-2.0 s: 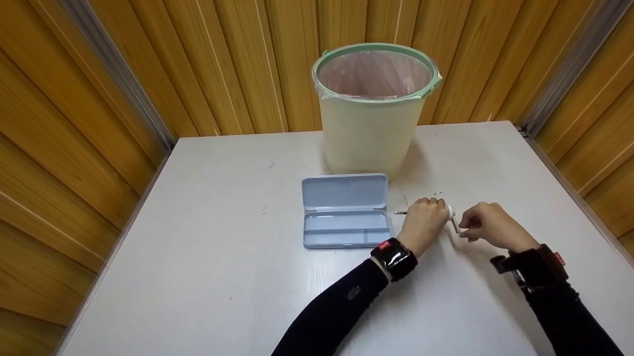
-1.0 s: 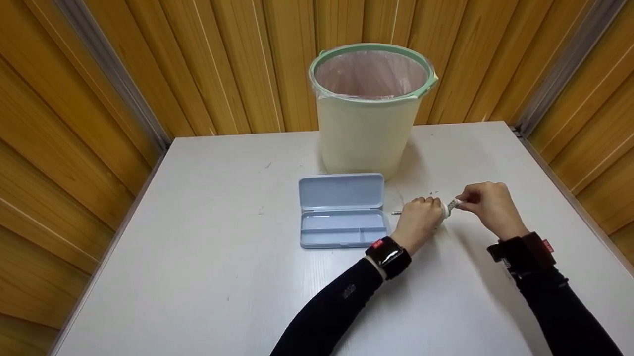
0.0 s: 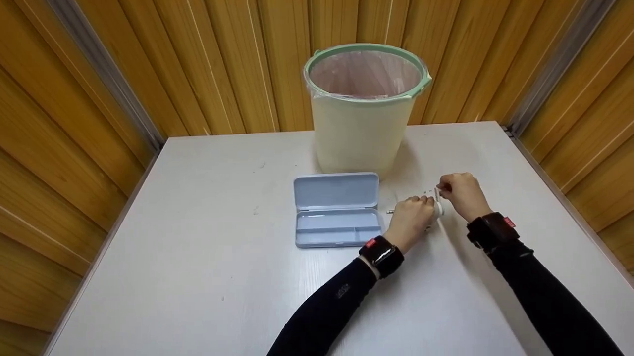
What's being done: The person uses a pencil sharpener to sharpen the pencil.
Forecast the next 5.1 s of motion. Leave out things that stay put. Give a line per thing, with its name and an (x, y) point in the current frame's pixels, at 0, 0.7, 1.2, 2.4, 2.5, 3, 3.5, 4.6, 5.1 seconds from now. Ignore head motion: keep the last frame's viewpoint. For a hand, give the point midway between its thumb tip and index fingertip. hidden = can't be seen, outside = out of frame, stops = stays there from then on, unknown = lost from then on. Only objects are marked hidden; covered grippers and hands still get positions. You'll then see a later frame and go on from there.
right hand: (446, 195) (444, 197) (442, 212) (449, 237) (451, 238) (458, 225) (458, 215) (443, 198) (444, 214)

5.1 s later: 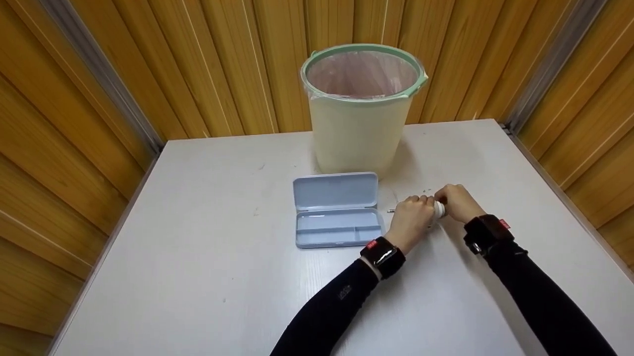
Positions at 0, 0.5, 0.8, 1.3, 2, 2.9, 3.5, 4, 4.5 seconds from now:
right hand: (443, 212) (441, 228) (445, 232) (454, 237) (458, 221) (445, 196) (446, 209) (444, 226) (447, 237)

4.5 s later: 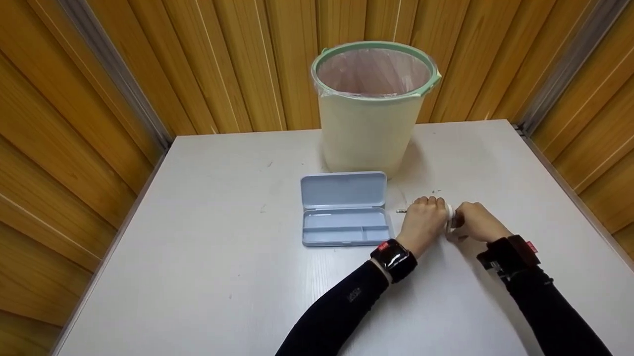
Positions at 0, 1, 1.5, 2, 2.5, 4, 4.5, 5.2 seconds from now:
right hand: (456, 239) (465, 238) (465, 236) (468, 216) (465, 203) (453, 232) (456, 239) (465, 238)

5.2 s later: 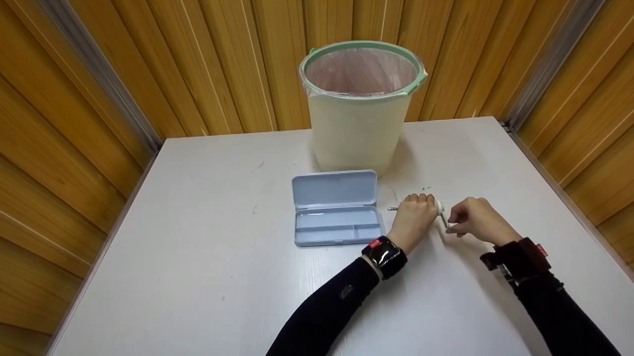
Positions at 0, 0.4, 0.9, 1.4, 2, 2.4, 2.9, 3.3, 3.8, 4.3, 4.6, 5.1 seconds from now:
right hand: (455, 233) (458, 218) (453, 200) (448, 194) (442, 225) (445, 233) (456, 232) (457, 219) (451, 200) (449, 193) (447, 192) (440, 216)

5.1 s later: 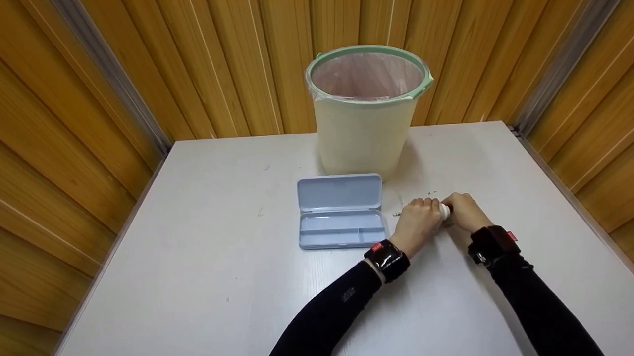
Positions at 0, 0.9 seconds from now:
right hand: (446, 221) (460, 239)

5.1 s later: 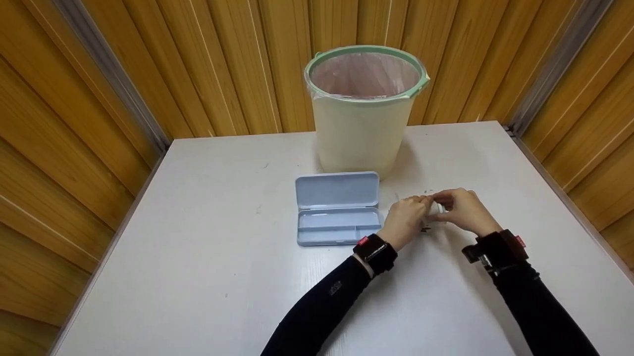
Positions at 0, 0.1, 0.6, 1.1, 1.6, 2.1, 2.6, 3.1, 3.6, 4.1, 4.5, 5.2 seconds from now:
white hand-crank pencil sharpener: (430, 214) (428, 214) (421, 215) (417, 216) (416, 216) (415, 216) (415, 216) (414, 216) (415, 217) (414, 217) (414, 217) (425, 214)
red pencil: hidden hidden (398, 209) (402, 209) (400, 209) (398, 210) (396, 211) (359, 201) (353, 197) (348, 195) (339, 197) (328, 221)
left hand: (431, 210) (430, 212) (406, 215) (410, 214) (410, 215) (406, 217) (398, 215) (359, 208) (354, 205) (350, 203) (340, 204) (326, 224)
right hand: (432, 211) (433, 211) (429, 214) (420, 217) (419, 216) (418, 217) (418, 218) (418, 217) (419, 217) (419, 217) (418, 217) (378, 219)

